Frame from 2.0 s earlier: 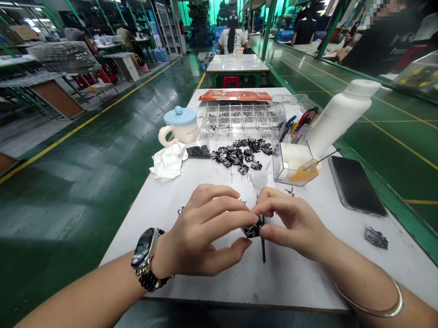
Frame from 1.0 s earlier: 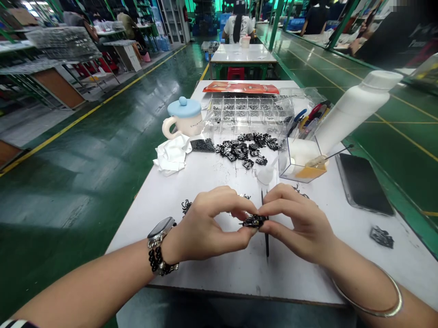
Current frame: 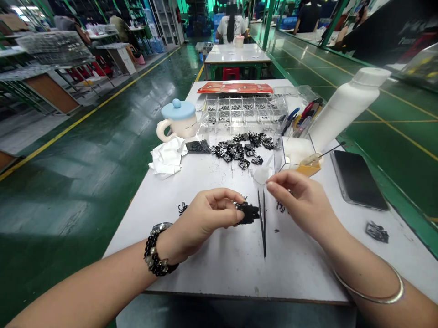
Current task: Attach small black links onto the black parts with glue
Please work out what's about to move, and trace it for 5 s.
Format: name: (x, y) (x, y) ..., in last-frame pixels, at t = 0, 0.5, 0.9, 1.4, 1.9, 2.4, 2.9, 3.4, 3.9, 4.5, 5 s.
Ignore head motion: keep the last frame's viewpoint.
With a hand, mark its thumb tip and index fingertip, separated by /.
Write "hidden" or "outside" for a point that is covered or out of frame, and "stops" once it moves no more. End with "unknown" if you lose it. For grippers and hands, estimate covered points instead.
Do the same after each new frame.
black and silver plastic part: (247, 213) (245, 215) (248, 224) (251, 231) (251, 231) (251, 231) (250, 229) stops
small translucent glue bottle: (261, 174) (261, 174) (307, 168) (295, 196) (293, 197) (295, 197) (306, 196) (291, 208) (266, 184) (254, 173) (254, 173)
left hand: (247, 216)/(245, 206) (246, 216)/(244, 208) (247, 224)/(247, 218) (250, 233)/(250, 226) (250, 233)/(251, 227) (249, 233)/(250, 226) (248, 231)/(249, 224) stops
right hand: (264, 187)/(271, 189) (258, 176)/(266, 178) (321, 157)/(308, 169) (297, 198)/(304, 204) (295, 199)/(300, 204) (295, 200)/(301, 204) (313, 200)/(311, 201) (292, 219)/(289, 207) unknown

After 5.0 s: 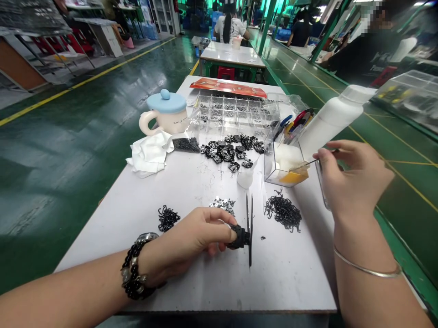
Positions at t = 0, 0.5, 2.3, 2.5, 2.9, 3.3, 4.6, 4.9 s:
thin dark applicator stick: (315, 161) (271, 206) hidden (289, 206) (269, 227) (269, 226) hidden (300, 165)
right hand: (319, 153)/(322, 148) (307, 192)/(340, 196) unknown

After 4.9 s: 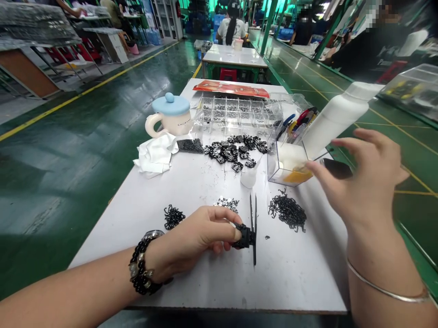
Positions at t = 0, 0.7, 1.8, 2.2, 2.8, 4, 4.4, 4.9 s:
left hand: (240, 238)/(241, 229) (240, 242)/(243, 229) (245, 243)/(242, 233) (245, 240)/(243, 231) (245, 240)/(243, 228) (246, 234)/(243, 225) (247, 235)/(243, 227) (251, 233)/(241, 225)
right hand: (319, 162)/(342, 146) (248, 241)/(250, 229) (254, 239)/(254, 235) (254, 238)/(254, 235) (252, 240)/(251, 231) (252, 238)/(252, 232) (252, 239)/(252, 233) (250, 241)/(250, 234)

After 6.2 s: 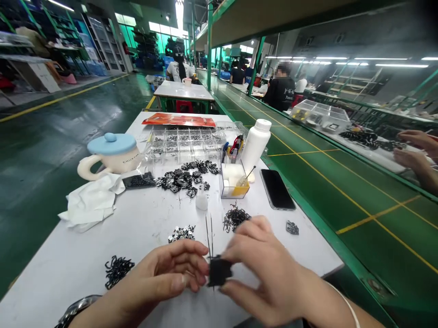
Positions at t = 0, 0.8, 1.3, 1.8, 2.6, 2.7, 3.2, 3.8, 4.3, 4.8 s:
black and silver plastic part: (219, 272) (296, 231) hidden hidden hidden hidden hidden hidden hidden hidden
small translucent glue bottle: (202, 201) (202, 201) (202, 201) (202, 201) (197, 206) (198, 207) (235, 187) (234, 210) (229, 218) (228, 219)
black and silver plastic part: hidden hidden (182, 197) (187, 197) (178, 246) (173, 250) (187, 250) (190, 254) stops
left hand: (187, 280)/(205, 255) (192, 245)/(194, 245) (175, 221)/(176, 221) (196, 199)/(195, 193) (184, 259)/(178, 249) (181, 262)/(178, 250) (195, 262)/(193, 233) (198, 271)/(194, 243) (198, 273)/(194, 246) (199, 274)/(194, 248)
right hand: (227, 277)/(228, 263) (289, 231)/(291, 223) unknown

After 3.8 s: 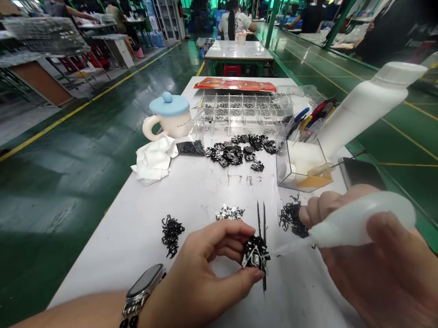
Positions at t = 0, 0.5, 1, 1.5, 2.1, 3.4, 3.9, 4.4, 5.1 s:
small translucent glue bottle: (359, 221) (358, 236) (359, 237) (358, 237) (358, 236) (257, 190) (256, 183) stops
black and silver plastic part: (255, 253) (255, 256) (255, 257) (255, 257) (255, 257) (269, 305) (273, 325) (250, 285) (254, 284)
tiny silver-black link: hidden hidden hidden hidden hidden hidden (223, 209) (235, 204) (262, 226)
left hand: (259, 273)/(254, 235) (258, 275)/(254, 239) (259, 277)/(253, 241) (260, 276)/(253, 240) (260, 275)/(254, 240) outside/(277, 285) outside/(281, 306) (259, 309)/(254, 262) (259, 306)/(254, 259)
right hand: (376, 210)/(341, 209) (335, 226)/(333, 224) (341, 231)/(342, 235) (348, 230)/(337, 230) (348, 226)/(343, 233) (254, 193)/(267, 178) (227, 207)/(225, 212) (239, 202)/(240, 212) (265, 226)/(263, 225)

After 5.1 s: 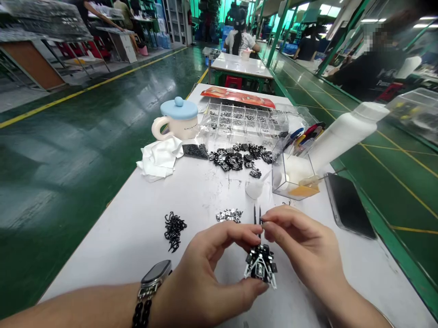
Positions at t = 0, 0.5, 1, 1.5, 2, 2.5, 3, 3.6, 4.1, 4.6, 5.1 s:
black and silver plastic part: (260, 264) (255, 249) (255, 243) (255, 244) (255, 244) (255, 243) (254, 246) (258, 248) stops
tiny silver-black link: (263, 223) (275, 224) (262, 240) (263, 242) (262, 243) hidden hidden hidden hidden hidden hidden
left hand: (260, 287)/(259, 247) (251, 265)/(257, 236) (258, 259)/(259, 227) (258, 261)/(261, 227) (260, 263)/(257, 229) (258, 263)/(257, 229) (259, 264)/(259, 232) (261, 267)/(261, 238) (264, 273)/(261, 243) (267, 276)/(264, 245) (266, 274)/(262, 241)
right hand: (266, 224)/(264, 222) (273, 228)/(274, 223) (263, 241)/(263, 238) (265, 245)/(266, 242) (263, 246)/(263, 245) (262, 245)/(261, 248) (266, 248)/(265, 251) (269, 249)/(269, 253) (274, 254)/(270, 260) (275, 258)/(269, 259) (270, 255)/(270, 259)

